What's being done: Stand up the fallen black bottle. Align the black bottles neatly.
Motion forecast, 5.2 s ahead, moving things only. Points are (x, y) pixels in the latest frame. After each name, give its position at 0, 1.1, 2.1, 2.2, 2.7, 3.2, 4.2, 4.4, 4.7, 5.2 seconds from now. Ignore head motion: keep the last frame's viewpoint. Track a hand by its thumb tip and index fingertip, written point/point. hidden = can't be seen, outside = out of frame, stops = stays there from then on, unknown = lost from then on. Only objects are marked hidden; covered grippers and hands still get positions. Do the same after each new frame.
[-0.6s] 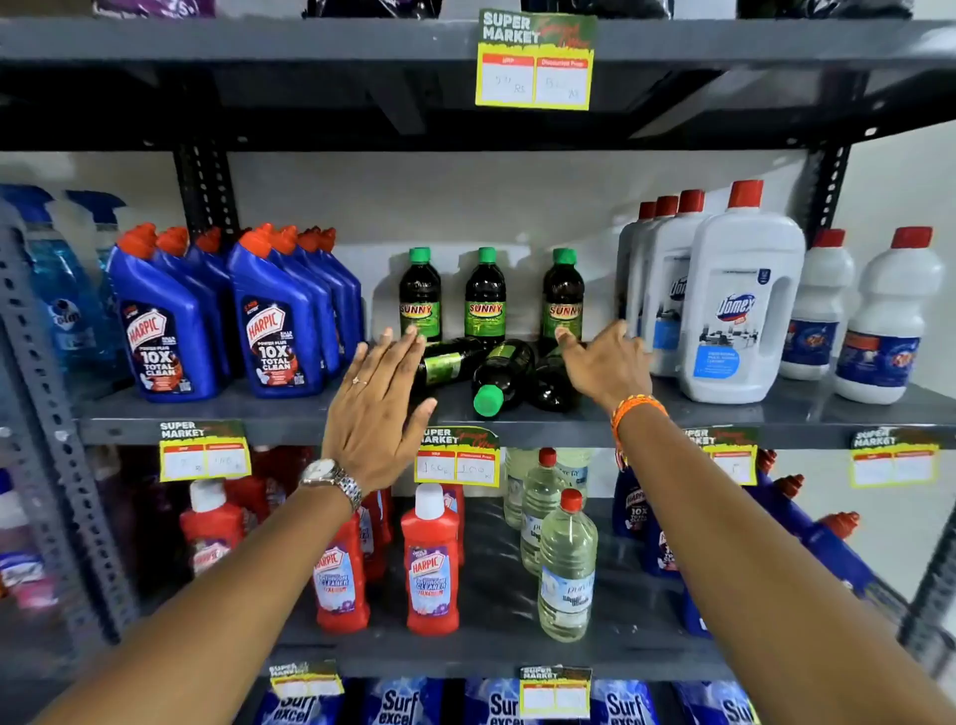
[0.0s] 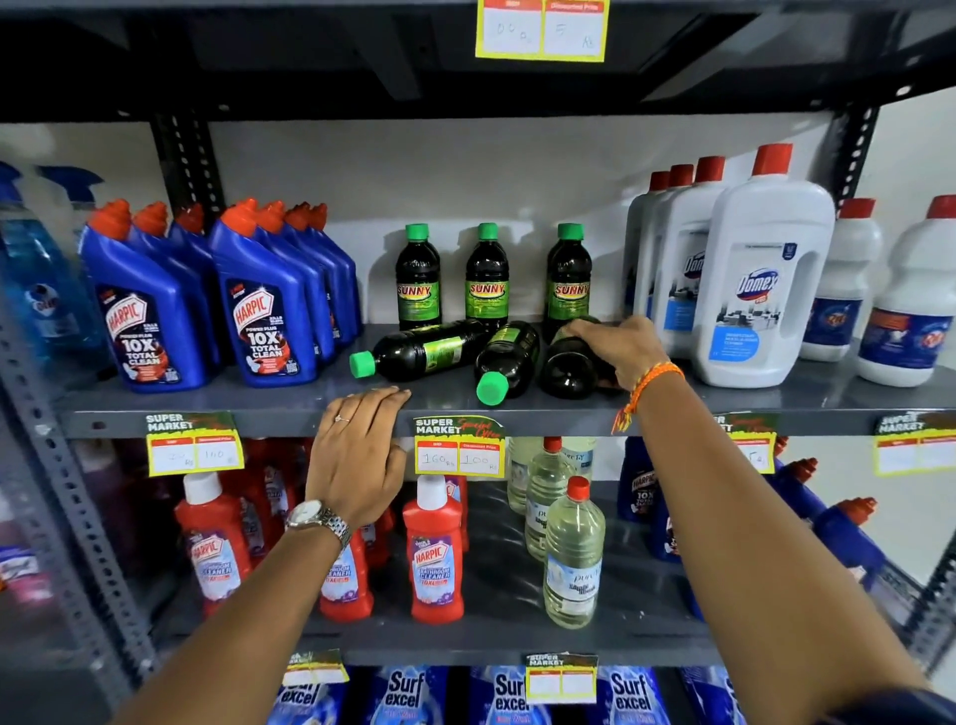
black Sunny bottle with green cap: (572, 362) (579, 305) stops
black Sunny bottle with green cap: (506, 362) (506, 362) (502, 374) (502, 373) (493, 317) (477, 312) (488, 310) stops
left hand: (392, 444)/(398, 399) (391, 439)/(396, 394) (389, 451)/(397, 401) (388, 452)/(396, 401) (389, 453)/(397, 401) (389, 452)/(399, 400) (387, 453)/(399, 400) (387, 453)/(399, 399) (376, 451)/(388, 391) (341, 460)/(345, 400)
right hand: (559, 323)/(592, 337) (565, 360)/(600, 325) (536, 391)/(462, 367) (516, 399)/(470, 377) (453, 303)/(470, 262) (449, 255)/(477, 268) (452, 268)/(497, 239) (474, 286)/(507, 250) (468, 273)/(508, 219) (417, 372)/(371, 340)

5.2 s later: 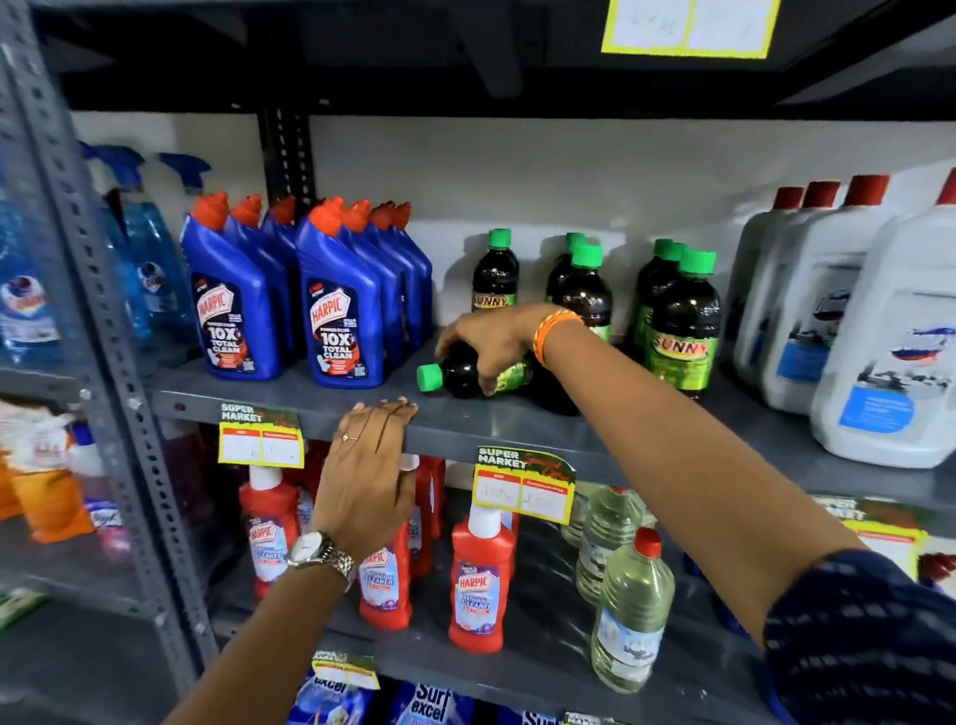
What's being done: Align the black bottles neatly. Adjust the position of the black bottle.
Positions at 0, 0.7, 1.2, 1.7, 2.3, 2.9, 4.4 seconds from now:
black Sunny bottle with green cap: (478, 372) (470, 324) (468, 324) (470, 324) stops
left hand: (397, 475)/(408, 412) (399, 475)/(408, 411) (397, 476)/(406, 412) (399, 476)/(407, 413) (404, 462)/(406, 412) (491, 392)/(476, 358) (443, 429)/(451, 412)
right hand: (485, 392)/(441, 350) (447, 308)/(474, 291) (439, 291)/(494, 277) (449, 290)/(489, 285) (463, 299)/(503, 288) (543, 392)/(595, 359) (653, 394)/(690, 375)

